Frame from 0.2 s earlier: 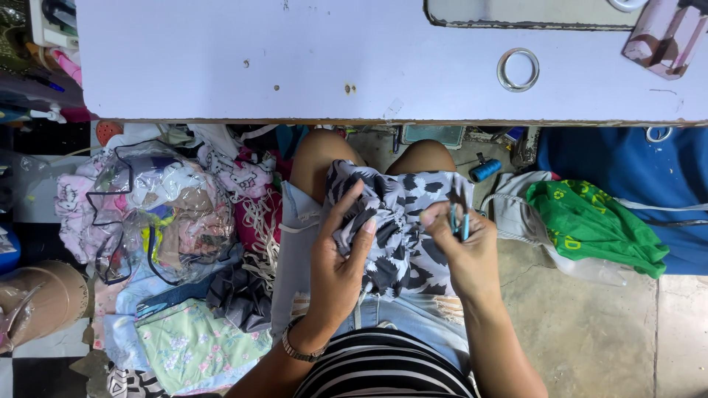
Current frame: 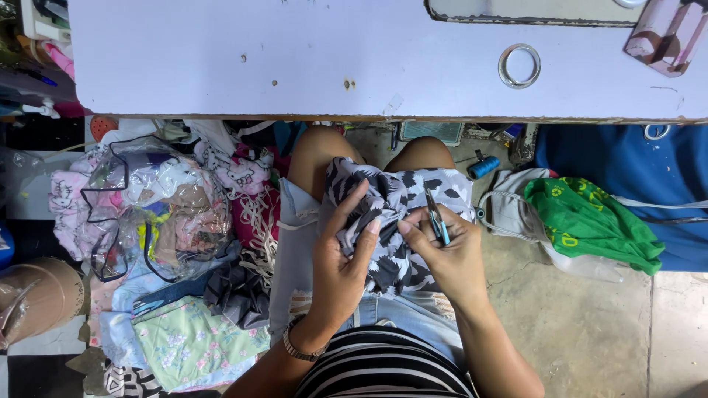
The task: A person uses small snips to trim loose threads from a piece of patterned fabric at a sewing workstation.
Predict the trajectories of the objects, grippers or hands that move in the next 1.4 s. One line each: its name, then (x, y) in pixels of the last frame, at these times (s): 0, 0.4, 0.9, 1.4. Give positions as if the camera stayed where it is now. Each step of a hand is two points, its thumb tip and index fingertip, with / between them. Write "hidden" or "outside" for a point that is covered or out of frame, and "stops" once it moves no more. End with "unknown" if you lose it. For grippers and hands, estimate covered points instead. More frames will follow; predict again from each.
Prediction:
small blue-handled thread snips: (436, 219) (459, 202) (432, 219) (492, 194)
left hand: (370, 220)/(362, 178) (349, 216)/(342, 178) (379, 234)/(351, 184) (386, 241)/(346, 179)
right hand: (398, 225)/(404, 223) (429, 217)/(429, 219) (393, 226)/(401, 222) (440, 205)/(440, 211)

